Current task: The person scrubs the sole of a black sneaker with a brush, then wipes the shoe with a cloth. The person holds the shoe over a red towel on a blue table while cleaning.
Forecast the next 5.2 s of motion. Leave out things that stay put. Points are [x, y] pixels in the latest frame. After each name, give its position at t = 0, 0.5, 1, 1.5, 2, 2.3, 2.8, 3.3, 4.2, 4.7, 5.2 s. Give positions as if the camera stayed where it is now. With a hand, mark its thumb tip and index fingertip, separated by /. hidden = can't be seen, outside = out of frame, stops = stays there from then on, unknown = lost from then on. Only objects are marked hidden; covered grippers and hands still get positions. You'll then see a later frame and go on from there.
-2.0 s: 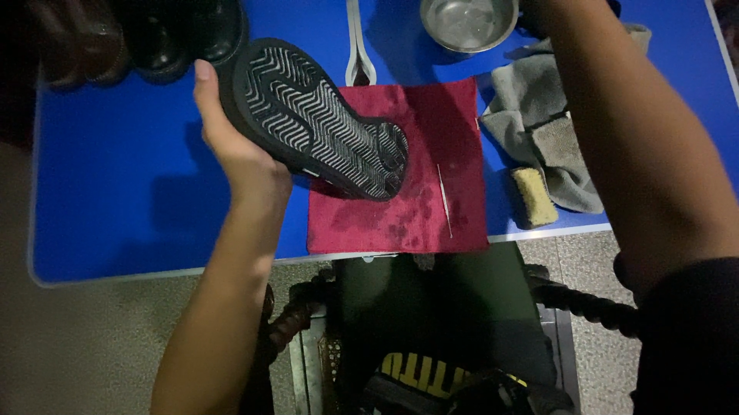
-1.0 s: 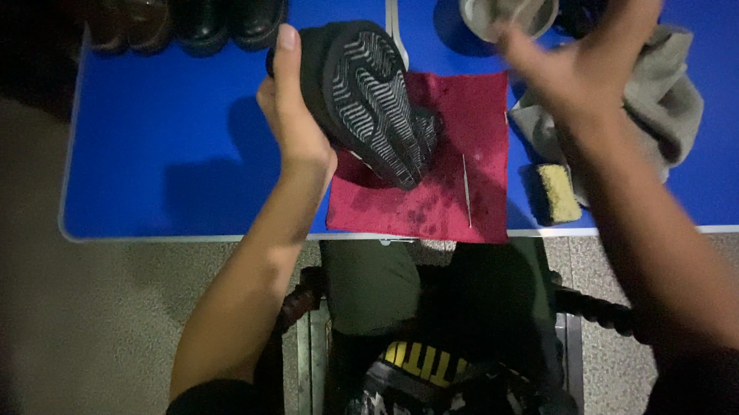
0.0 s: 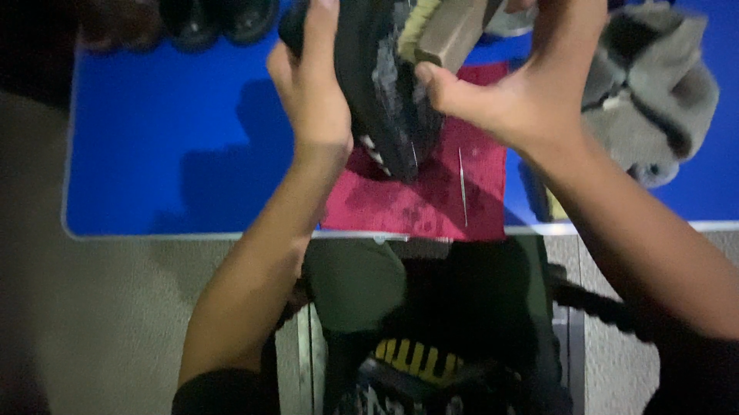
black sneaker with zigzag sole: [379, 81] [350, 77] [344, 84] [346, 90] [341, 92] [344, 101] [332, 108] [335, 119] [329, 117] stops
wooden scrub brush: [445, 29] [411, 70] [409, 121] [439, 126] [442, 112] [438, 125] [441, 131] [439, 154] [443, 139] stops
left hand: [322, 5]/[327, 13] [278, 19]/[293, 15] [267, 26]/[295, 11] [258, 32]/[294, 19] [248, 34]/[273, 16] [247, 40]/[285, 47] [231, 57]/[274, 60] [231, 77]/[274, 55] [224, 70]/[280, 49] [229, 67]/[279, 49] [229, 64]/[273, 49]
right hand: [421, 98]/[509, 14] [382, 147]/[447, 80] [389, 179]/[447, 129] [414, 186]/[459, 139] [421, 164]/[470, 125] [419, 175]/[466, 132] [432, 178]/[474, 133] [437, 190]/[470, 149] [429, 183]/[470, 141] [442, 187]/[474, 144] [443, 187]/[470, 143]

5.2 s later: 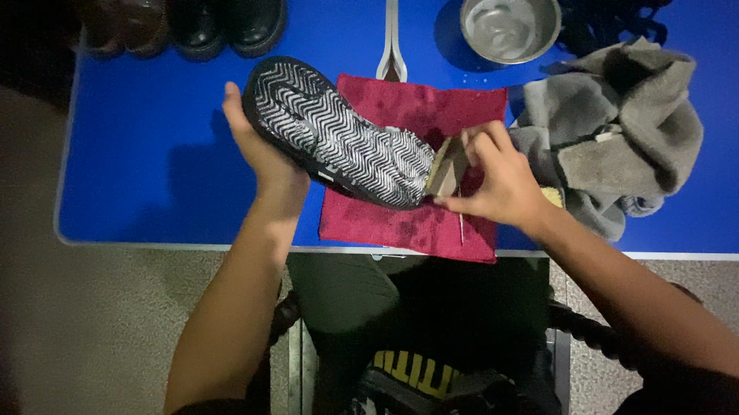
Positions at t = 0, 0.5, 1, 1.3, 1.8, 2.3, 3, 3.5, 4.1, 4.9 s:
wooden scrub brush: [447, 167] [447, 178] [406, 194] [418, 194] [397, 190] [398, 171] [404, 132] [395, 139] [370, 89] [295, 130]
left hand: [241, 86]/[283, 69] [227, 73]/[278, 63] [245, 86]/[287, 80] [240, 88]/[281, 81] [239, 86]/[282, 88] [242, 88]/[284, 91] [244, 96]/[287, 90] [243, 96]/[286, 87] [250, 97]/[291, 87] [254, 99]/[298, 105]
right hand: [443, 211]/[472, 171] [448, 219]/[470, 176] [399, 231]/[451, 188] [418, 226]/[461, 191] [393, 222]/[444, 185] [386, 205]/[445, 167] [383, 191]/[436, 152] [377, 189]/[436, 146] [348, 166]/[402, 119] [300, 186]/[342, 103]

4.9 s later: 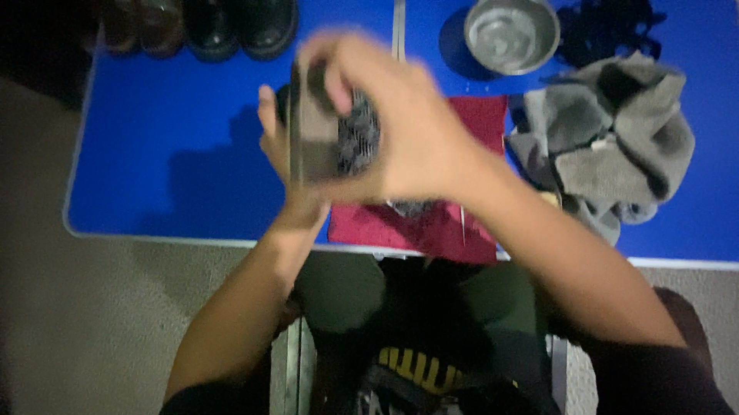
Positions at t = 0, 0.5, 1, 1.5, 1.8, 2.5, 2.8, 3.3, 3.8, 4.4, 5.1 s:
black sneaker with zigzag sole: [356, 133] [319, 115] [338, 127] [350, 136] [353, 130] [356, 138] [358, 135] [356, 130] [359, 136] stops
wooden scrub brush: [314, 121] [350, 120] [376, 107] [395, 135] [403, 159] [426, 181] [449, 141] [433, 173] [450, 198] [456, 188] [447, 189]
left hand: [270, 97]/[311, 104] [270, 88]/[312, 98] [276, 94]/[303, 91] [272, 94]/[300, 85] [271, 92]/[303, 89] [272, 92]/[308, 87] [269, 93]/[310, 81] [274, 73]/[312, 82] [276, 74]/[313, 79] [282, 76]/[314, 81] [277, 81]/[309, 80]
right hand: [315, 175]/[359, 97] [343, 172]/[403, 110] [358, 164]/[412, 108] [376, 187]/[432, 155] [391, 200]/[441, 175] [422, 213]/[473, 180] [434, 158]/[487, 146] [436, 194]/[470, 153] [451, 232]/[470, 190] [445, 222]/[479, 183] [427, 217]/[481, 200]

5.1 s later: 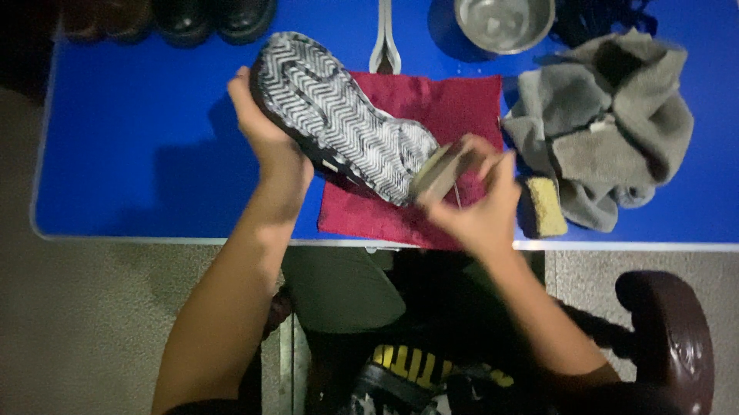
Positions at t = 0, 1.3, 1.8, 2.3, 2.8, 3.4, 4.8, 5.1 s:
black sneaker with zigzag sole: [339, 120] [339, 117] [340, 115] [336, 117] [343, 121] [342, 115] [382, 134] [392, 158]
wooden scrub brush: [439, 173] [440, 141] [413, 154] [380, 166] [404, 152] [382, 155] [350, 101] [345, 146]
left hand: [245, 57]/[282, 56] [251, 66]/[283, 58] [251, 65]/[282, 56] [252, 66]/[282, 54] [249, 65]/[278, 56] [254, 75]/[281, 79] [281, 87]/[304, 88] [288, 89]/[311, 89]
right hand: [418, 203]/[475, 183] [412, 184]/[477, 156] [394, 193]/[463, 158] [375, 197]/[446, 152] [390, 193]/[453, 152] [373, 201]/[441, 156] [338, 180]/[433, 92] [351, 207]/[415, 106]

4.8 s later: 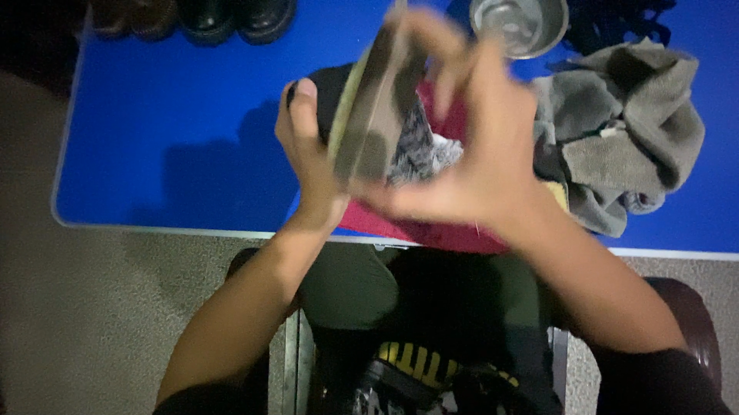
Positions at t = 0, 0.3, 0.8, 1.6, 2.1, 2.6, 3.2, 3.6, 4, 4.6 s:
black sneaker with zigzag sole: [398, 138] [407, 161] [361, 126] [377, 125] [367, 126] [375, 130] [381, 133] [364, 126] [387, 140] [420, 171]
wooden scrub brush: [375, 104] [368, 145] [396, 143] [421, 148] [414, 119] [420, 146] [448, 182] [407, 129] [463, 195] [398, 123]
left hand: [306, 90]/[327, 93] [314, 93]/[333, 94] [325, 95]/[339, 96] [303, 84]/[328, 84] [313, 96]/[331, 100] [309, 93]/[330, 95] [307, 85]/[329, 92] [310, 91]/[329, 93] [310, 85]/[331, 92] [326, 101]/[347, 97]
right hand: [359, 177]/[452, 98] [371, 202]/[435, 110] [392, 206]/[473, 124] [394, 200]/[468, 166] [373, 188]/[460, 148] [394, 200]/[474, 165] [415, 214]/[473, 186] [365, 192]/[470, 139] [434, 224]/[496, 202] [362, 185]/[478, 136]

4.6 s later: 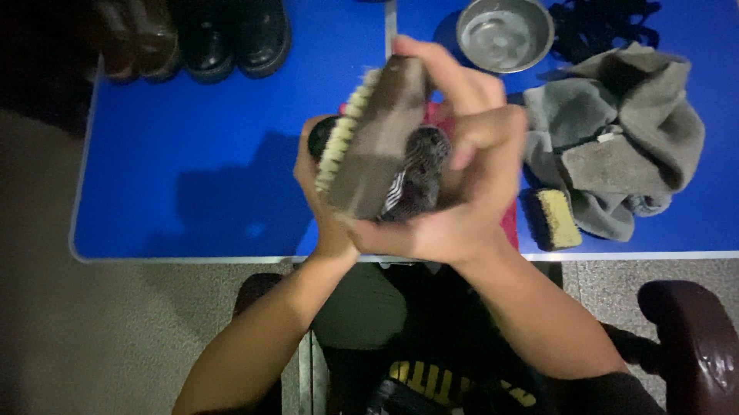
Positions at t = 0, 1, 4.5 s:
black sneaker with zigzag sole: [410, 179] [368, 142] hidden
wooden scrub brush: [372, 138] [401, 167] [452, 186]
left hand: [309, 119]/[331, 112] [298, 105]/[322, 105] unknown
right hand: [343, 202]/[453, 145] [369, 227]/[451, 177] [449, 228]/[470, 178]

